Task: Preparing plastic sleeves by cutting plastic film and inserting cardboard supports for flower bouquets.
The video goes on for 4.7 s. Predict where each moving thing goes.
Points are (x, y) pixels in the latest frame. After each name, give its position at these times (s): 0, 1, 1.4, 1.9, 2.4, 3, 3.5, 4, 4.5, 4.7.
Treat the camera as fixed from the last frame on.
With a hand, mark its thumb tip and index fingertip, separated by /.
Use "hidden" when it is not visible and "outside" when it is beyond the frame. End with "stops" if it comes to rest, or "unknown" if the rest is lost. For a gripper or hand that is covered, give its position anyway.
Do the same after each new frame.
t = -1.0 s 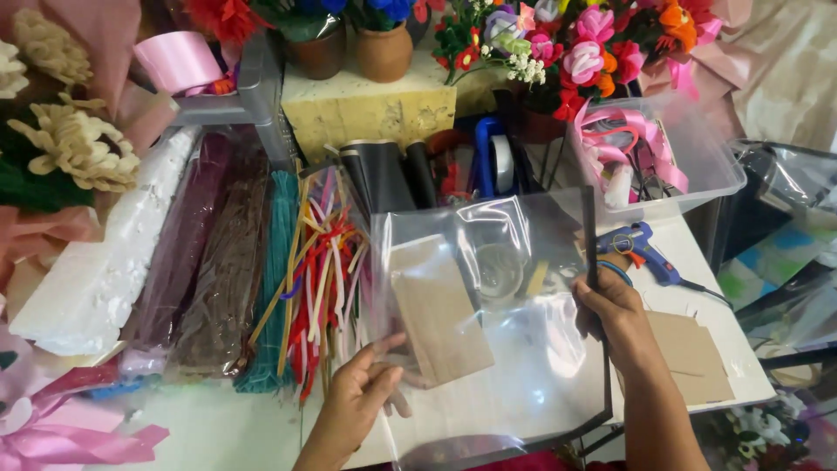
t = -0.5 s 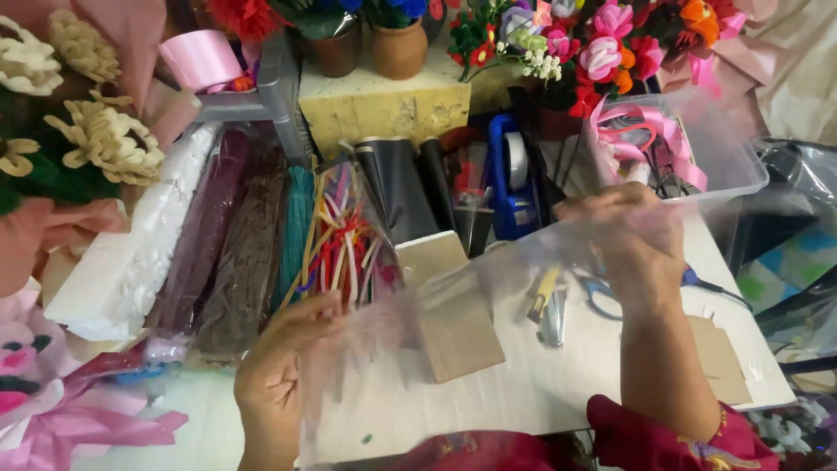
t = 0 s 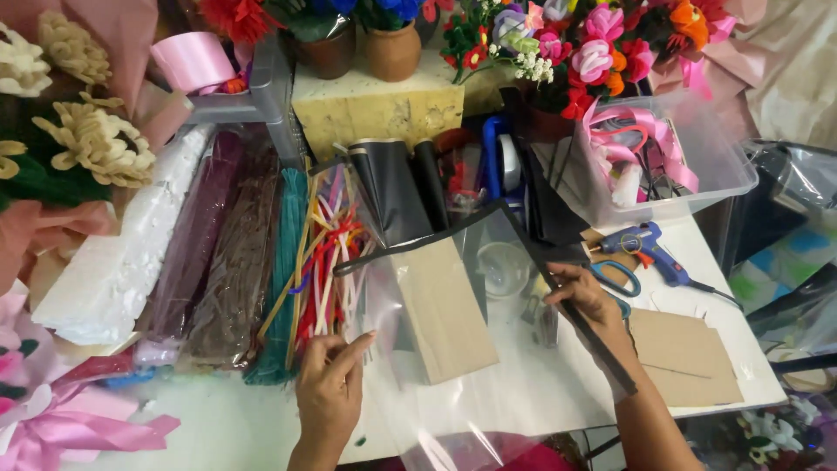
clear plastic film sheet with black border: (477, 347) (432, 315) (417, 316) (423, 305) (419, 306) (436, 309) (421, 315) (406, 305) (413, 316) (411, 313)
left hand: (353, 347)/(370, 331) (352, 385)/(326, 309) (348, 387)/(337, 333) (359, 385)/(345, 332) (359, 390)/(326, 323) (359, 372)/(339, 320) (406, 364)/(373, 304) (392, 354)/(375, 310) (400, 357)/(367, 309) (396, 352)/(350, 301)
right hand: (557, 300)/(547, 303) (555, 322)/(526, 301) (530, 311)/(511, 321) (522, 297)/(505, 275) (524, 298)/(501, 272) (537, 296)/(516, 270) (493, 316)/(464, 280) (405, 365)/(387, 315) (422, 357)/(418, 295) (463, 311)/(488, 247)

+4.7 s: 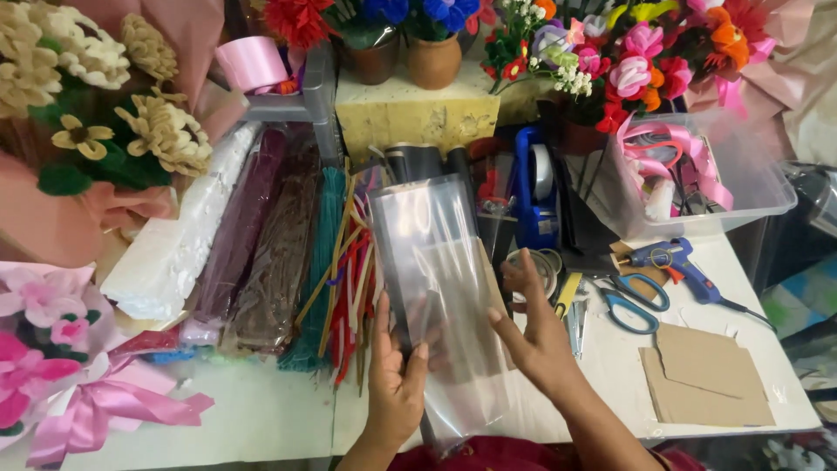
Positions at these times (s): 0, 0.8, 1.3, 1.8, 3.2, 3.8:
clear plastic film sheet with black border: (441, 311) (447, 297) (449, 301) (455, 302) (430, 292) (435, 289)
left hand: (424, 348)/(382, 296) (436, 339)/(431, 294) (441, 339)/(429, 291) (437, 332)/(427, 289) (421, 304)/(410, 277) (421, 297)/(409, 275)
right hand: (492, 312)/(518, 252) (495, 311)/(492, 290) (489, 311)/(480, 289) (492, 310)/(485, 279) (450, 337)/(456, 288) (448, 328)/(449, 286)

